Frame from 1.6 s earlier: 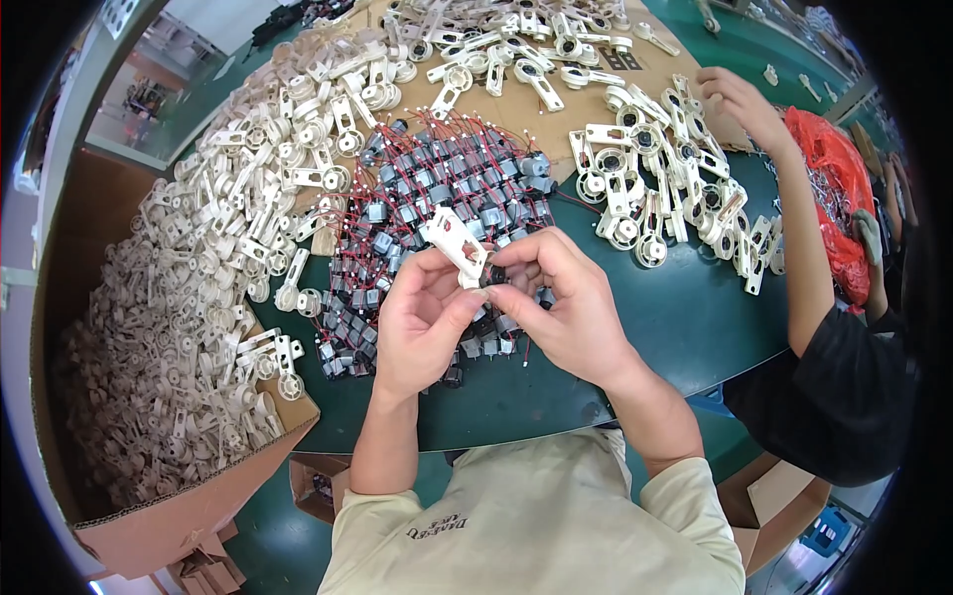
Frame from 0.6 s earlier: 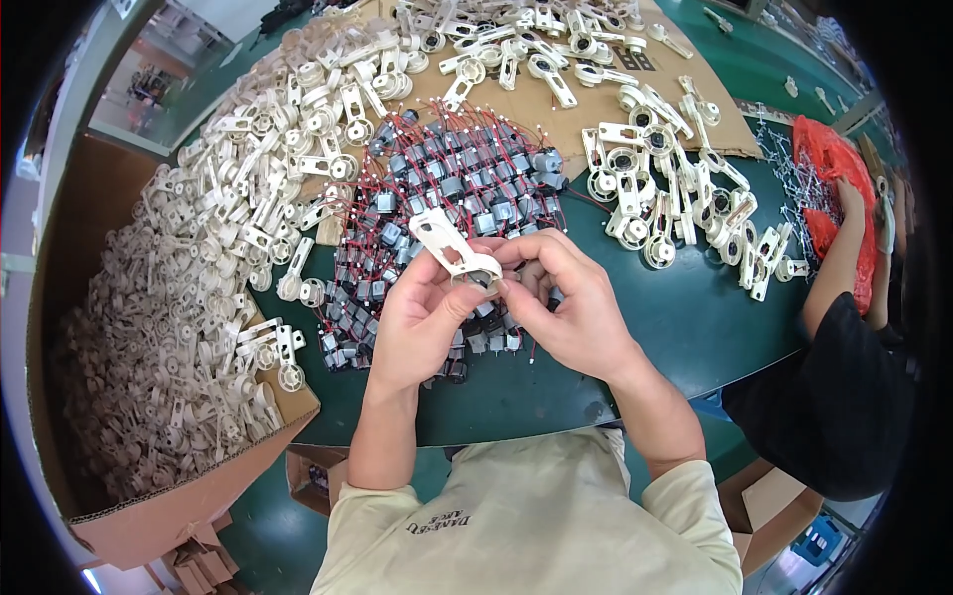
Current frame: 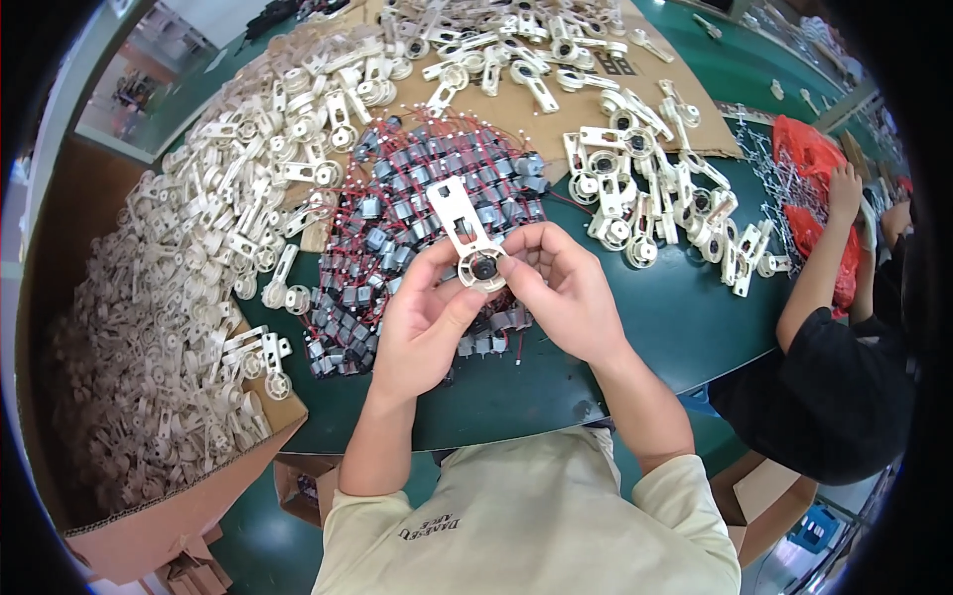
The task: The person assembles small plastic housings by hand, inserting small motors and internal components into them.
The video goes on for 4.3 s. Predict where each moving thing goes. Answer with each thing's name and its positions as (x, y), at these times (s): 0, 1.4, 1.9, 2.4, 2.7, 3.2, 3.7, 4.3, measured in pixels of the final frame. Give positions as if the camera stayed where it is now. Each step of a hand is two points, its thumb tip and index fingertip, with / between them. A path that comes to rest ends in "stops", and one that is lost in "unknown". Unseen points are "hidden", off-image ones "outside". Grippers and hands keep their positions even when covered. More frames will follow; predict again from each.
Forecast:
white plastic housing: (466, 234) (529, 215) hidden hidden hidden hidden hidden hidden
small motor with wires: (482, 268) (532, 253) hidden hidden hidden hidden hidden hidden
white plastic housing: (280, 278) (280, 278) (268, 283) (371, 205) (417, 217) (454, 240) (468, 242) (472, 244)
small motor with wires: hidden hidden hidden (537, 214) (475, 326) (484, 327) (488, 278) (503, 263)
left hand: (477, 287)/(470, 241) (456, 294)/(440, 253) (271, 280)/(259, 282) (338, 239)/(362, 207) (388, 252)/(408, 217) (413, 276)/(440, 237) (455, 295)/(457, 244) (479, 291)/(468, 243)
right hand: (503, 268)/(501, 252) (542, 245)/(546, 220) (574, 200)/(577, 179) (531, 224)/(528, 195) (488, 343)/(460, 300) (494, 345)/(464, 303) (500, 300)/(487, 264) (504, 282)/(505, 248)

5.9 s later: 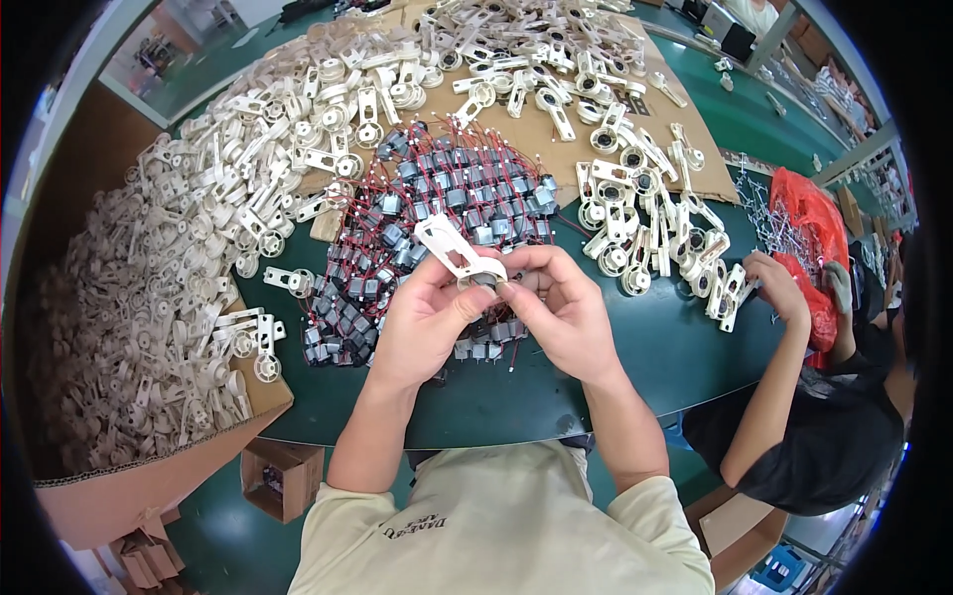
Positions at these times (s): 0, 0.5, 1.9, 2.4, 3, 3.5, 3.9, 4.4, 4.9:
white plastic housing: (460, 254) (476, 244) (490, 261) hidden hidden hidden hidden hidden hidden
white plastic housing: (289, 280) (289, 280) (289, 280) (289, 287) (305, 251) (252, 214) (423, 223) (416, 232) (447, 241)
left hand: (488, 293)/(486, 250) (495, 290)/(485, 249) (502, 301)/(480, 285) (288, 273)/(277, 273) (301, 261)/(304, 242) (258, 222)/(245, 204) (397, 245)/(401, 216) (402, 263)/(403, 225) (437, 272)/(435, 239)
right hand: (508, 293)/(507, 265) (515, 283)/(513, 252) (501, 294)/(503, 269) (626, 219)/(636, 195) (544, 328)/(542, 297) (536, 285)/(539, 266) (513, 282)/(513, 261) (505, 295)/(504, 280) (499, 302)/(501, 283)

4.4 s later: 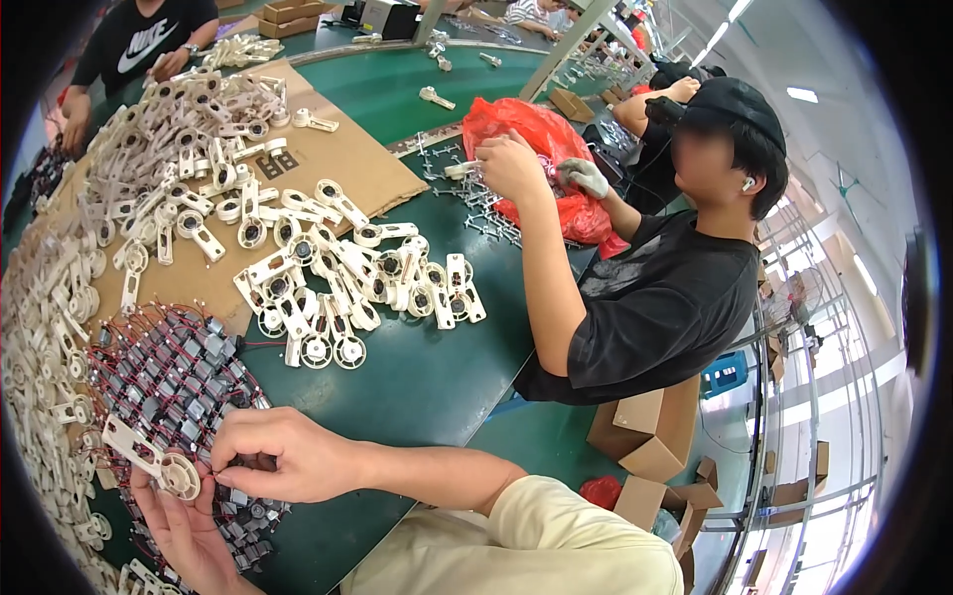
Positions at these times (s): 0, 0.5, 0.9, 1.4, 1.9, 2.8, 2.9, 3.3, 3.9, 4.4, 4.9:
white plastic housing: (150, 457) (169, 452) (175, 452) (138, 460) (158, 458) (153, 461) (157, 461) (166, 465) (181, 455) (174, 448) (181, 477)
small motor with wires: (249, 466) (251, 461) (254, 452) (232, 459) (243, 467) (258, 470) (260, 475) (259, 458) (231, 443) (224, 444) (225, 472)
left hand: (161, 494)/(143, 451) (187, 482)/(169, 448) (191, 480)/(171, 447) (152, 483)/(136, 449) (170, 490)/(154, 453) (180, 476)/(176, 437) (177, 475)/(175, 435) (186, 479)/(179, 438) (223, 475)/(198, 439) (222, 468)/(199, 438) (211, 474)/(201, 448)
right hand: (234, 479)/(224, 468) (237, 484)/(226, 468) (235, 469)/(227, 455) (207, 467)/(198, 455) (224, 470)/(213, 457) (237, 481)/(231, 470) (244, 488)/(238, 478) (241, 476)/(239, 466) (239, 463)/(227, 433) (236, 456)/(227, 435) (230, 471)/(206, 451)

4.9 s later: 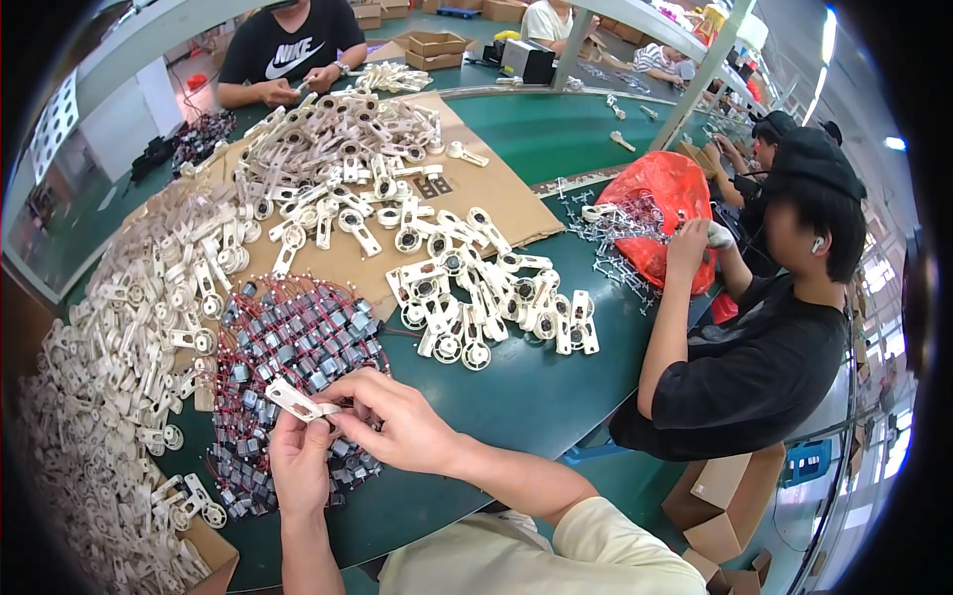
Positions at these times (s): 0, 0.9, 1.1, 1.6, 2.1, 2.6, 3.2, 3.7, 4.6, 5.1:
white plastic housing: (301, 403) (320, 376) (330, 381) (351, 380) (330, 387) (437, 264) hidden hidden hidden hidden
small motor with wires: (337, 416) (342, 401) (349, 407) (361, 408) (343, 417) hidden hidden hidden hidden hidden
white plastic housing: hidden hidden hidden hidden hidden hidden (161, 393) (256, 353) (297, 395) (313, 395)
left hand: (318, 418)/(317, 396) (340, 417)/(326, 386) (349, 421)/(333, 393) (361, 423)/(341, 398) (351, 425)/(327, 409) (210, 403)/(202, 389) (180, 405)/(157, 387) (269, 387)/(243, 369) (302, 421)/(300, 383) (318, 423)/(309, 388)
right hand: (341, 417)/(326, 395) (354, 395)/(348, 374) (352, 404)/(347, 381) (357, 402)/(356, 385) (349, 418)/(341, 394) (448, 298)/(457, 266) (400, 360)/(401, 354) (409, 394)/(407, 389) (350, 410)/(359, 409) (350, 415)/(356, 409)

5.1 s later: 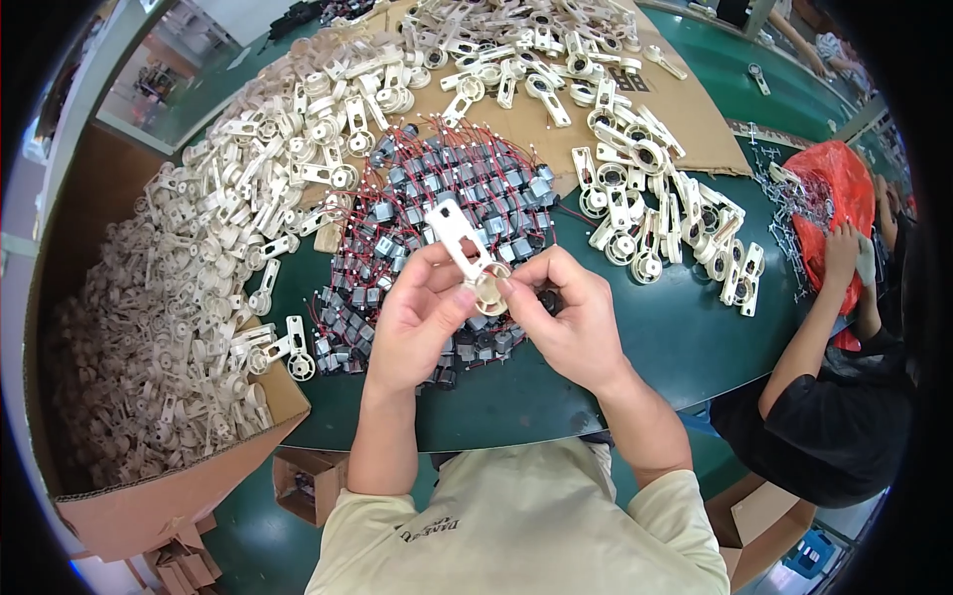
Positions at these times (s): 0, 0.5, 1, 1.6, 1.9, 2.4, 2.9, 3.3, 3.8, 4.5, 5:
white plastic housing: (469, 256) (445, 244) (481, 253) (478, 247) (459, 255) (487, 243) (522, 257) (499, 256) (591, 196) hidden hidden
small motor with wires: (548, 299) (505, 275) (513, 276) (492, 281) (474, 289) (500, 279) (519, 291) (505, 292) (588, 229) hidden hidden
white plastic housing: hidden hidden hidden hidden hidden hidden hidden hidden hidden (301, 187) (348, 229)
left hand: (467, 290)/(466, 248) (455, 280)/(432, 233) (487, 298)/(481, 265) (486, 296)/(482, 258) (479, 292)/(474, 256) (494, 297)/(483, 254) (510, 301)/(501, 266) (507, 306)/(485, 275) (405, 236)/(391, 211) (283, 183)/(283, 182) (354, 249)/(358, 214)
right hand: (506, 290)/(515, 285) (516, 298)/(512, 263) (518, 297)/(519, 261) (504, 298)/(511, 272) (514, 285)/(502, 256) (519, 281)/(512, 252) (518, 278)/(517, 254) (507, 296)/(502, 262) (589, 232)/(595, 206) (561, 233)/(559, 224) (533, 264)/(535, 241)

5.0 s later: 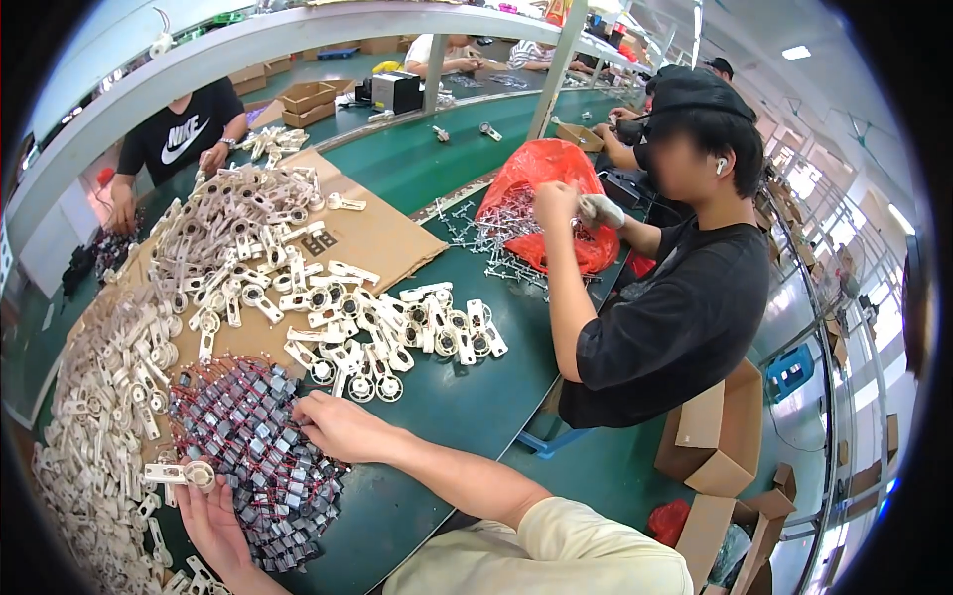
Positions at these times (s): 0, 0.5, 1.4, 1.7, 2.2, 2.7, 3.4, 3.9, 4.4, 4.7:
white plastic housing: (180, 475) (207, 475) (235, 453) (259, 441) (260, 460) (255, 466) (229, 475) (241, 474) (249, 453) (259, 445)
small motor with wires: hidden hidden (300, 495) (315, 470) (289, 470) (282, 466) (255, 475) (263, 486) (271, 466) (282, 462)
left hand: (191, 487)/(181, 460) (220, 487)/(209, 464) (239, 480)/(238, 452) (255, 479)/(250, 450) (283, 491)/(256, 463) (286, 489)/(262, 462) (260, 482)/(244, 461) (261, 488)/(250, 465) (267, 482)/(258, 457) (283, 476)/(268, 452)
right hand: (310, 438)/(301, 420) (303, 435)/(301, 424) (304, 501)/(293, 482) (304, 496)/(289, 478) (297, 478)/(282, 459) (291, 476)/(279, 456) (284, 485)/(269, 470) (286, 484)/(259, 459) (291, 464)/(276, 442) (292, 457)/(278, 441)

